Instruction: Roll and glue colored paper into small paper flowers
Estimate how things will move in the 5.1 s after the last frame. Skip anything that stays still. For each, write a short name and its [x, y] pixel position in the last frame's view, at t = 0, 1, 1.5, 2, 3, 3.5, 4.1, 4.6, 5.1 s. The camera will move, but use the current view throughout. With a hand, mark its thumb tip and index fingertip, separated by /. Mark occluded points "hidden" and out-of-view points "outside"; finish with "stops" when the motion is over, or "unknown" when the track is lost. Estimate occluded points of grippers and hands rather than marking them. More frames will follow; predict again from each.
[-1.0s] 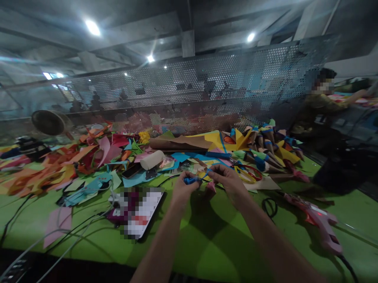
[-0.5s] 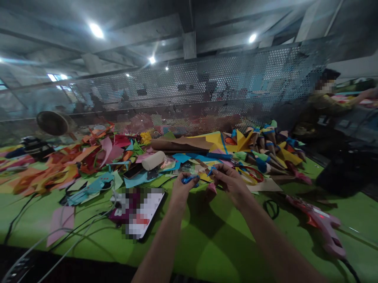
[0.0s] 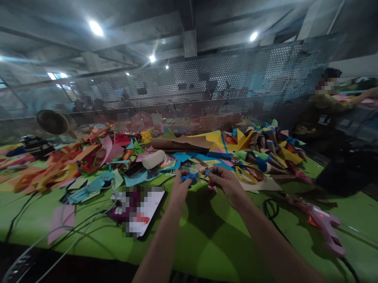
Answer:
blue clay lump in plastic wrap: [189, 178] [175, 189] [175, 189] [175, 189] [175, 189] [175, 189] [175, 189] [175, 189] hidden
small blue clay strip: [207, 172] [200, 178] [194, 180] [195, 177] hidden hidden hidden hidden hidden
left hand: [192, 179]/[190, 174] [202, 177]/[203, 172] [191, 170]/[196, 181] [195, 174]/[196, 168] [200, 190]/[203, 171] [178, 196]/[195, 173] [179, 193]/[200, 175] unknown
right hand: [207, 173]/[208, 173] [204, 183]/[199, 177] [205, 175]/[204, 174] [205, 174]/[205, 173] [190, 208]/[188, 174] [177, 208]/[182, 170] [186, 173]/[191, 153] [165, 204]/[170, 177] [159, 217]/[162, 184]

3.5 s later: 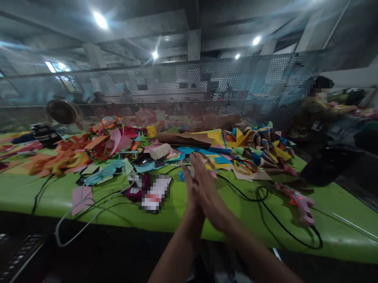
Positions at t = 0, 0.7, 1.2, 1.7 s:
right hand: [192, 180]/[193, 154] [196, 158]/[199, 144] [179, 181]/[181, 161] [175, 190]/[176, 166]

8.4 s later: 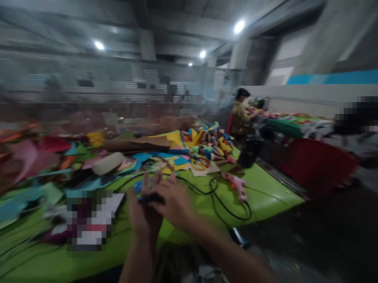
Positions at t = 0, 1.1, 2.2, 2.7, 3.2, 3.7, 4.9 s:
small blue clay strip: [148, 199] [175, 175] [170, 180] stops
right hand: [150, 203]/[148, 195] [177, 177]/[179, 178] [175, 180]/[173, 180] [174, 180]/[175, 180] [173, 180]/[176, 180] stops

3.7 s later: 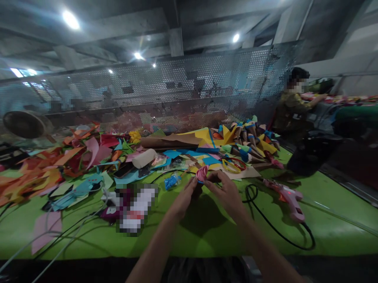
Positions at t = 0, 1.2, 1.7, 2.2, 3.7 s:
left hand: [198, 177]/[203, 179] [195, 176]/[198, 189] [195, 176]/[199, 189] [195, 177]/[204, 182] [195, 177]/[202, 185]

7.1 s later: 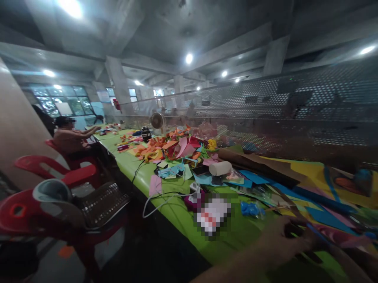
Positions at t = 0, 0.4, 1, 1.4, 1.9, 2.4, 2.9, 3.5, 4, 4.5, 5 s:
blue clay lump in plastic wrap: [251, 210] [251, 210] [251, 210] [251, 210] [251, 210] [251, 210] [251, 210] [252, 205] [271, 220] [268, 217] [261, 210]
brown paper cone with pink swirl top: [322, 237] [326, 237] [334, 237] [337, 239] [352, 241] [354, 242] [348, 252] [353, 276] [361, 282] stops
small blue clay strip: [318, 234] [317, 233] [315, 232] [316, 234] [322, 235] [320, 234] [328, 242] hidden hidden hidden hidden
small blue clay strip: hidden hidden hidden hidden hidden hidden hidden hidden hidden [304, 229] [317, 231]
left hand: [327, 246]/[310, 224] [327, 242]/[316, 228] [328, 246]/[313, 226] [325, 248]/[314, 228] [327, 243]/[310, 227] [327, 244]/[316, 235] [307, 252]/[315, 244] [250, 210]/[252, 204] [263, 221]/[274, 214] [265, 220]/[273, 212] [278, 213]/[278, 200]

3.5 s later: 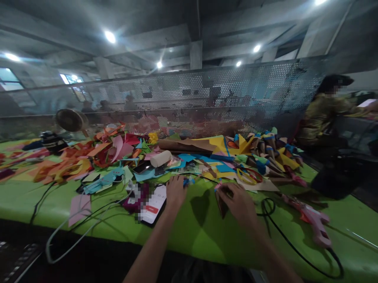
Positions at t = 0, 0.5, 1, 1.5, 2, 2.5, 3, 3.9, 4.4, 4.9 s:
blue clay lump in plastic wrap: [186, 182] [195, 187] [193, 186] [190, 182] [186, 179] stops
small blue clay strip: hidden hidden [209, 183] [214, 181] [212, 185] [221, 193] [218, 198] [213, 208] [214, 196] [219, 188]
left hand: [186, 186]/[187, 180] [192, 190]/[197, 181] [193, 188]/[196, 180] [198, 180]/[198, 170] [213, 183]/[211, 181] [231, 198]/[227, 198] [196, 209]/[213, 180] [197, 192]/[217, 191] [204, 183]/[213, 180] [220, 199]/[213, 180]
right hand: [217, 189]/[219, 192] [205, 186]/[205, 181] [211, 185]/[208, 182] [213, 181]/[214, 184] [217, 188]/[211, 182] [229, 169]/[221, 162] [194, 212]/[195, 182] unknown

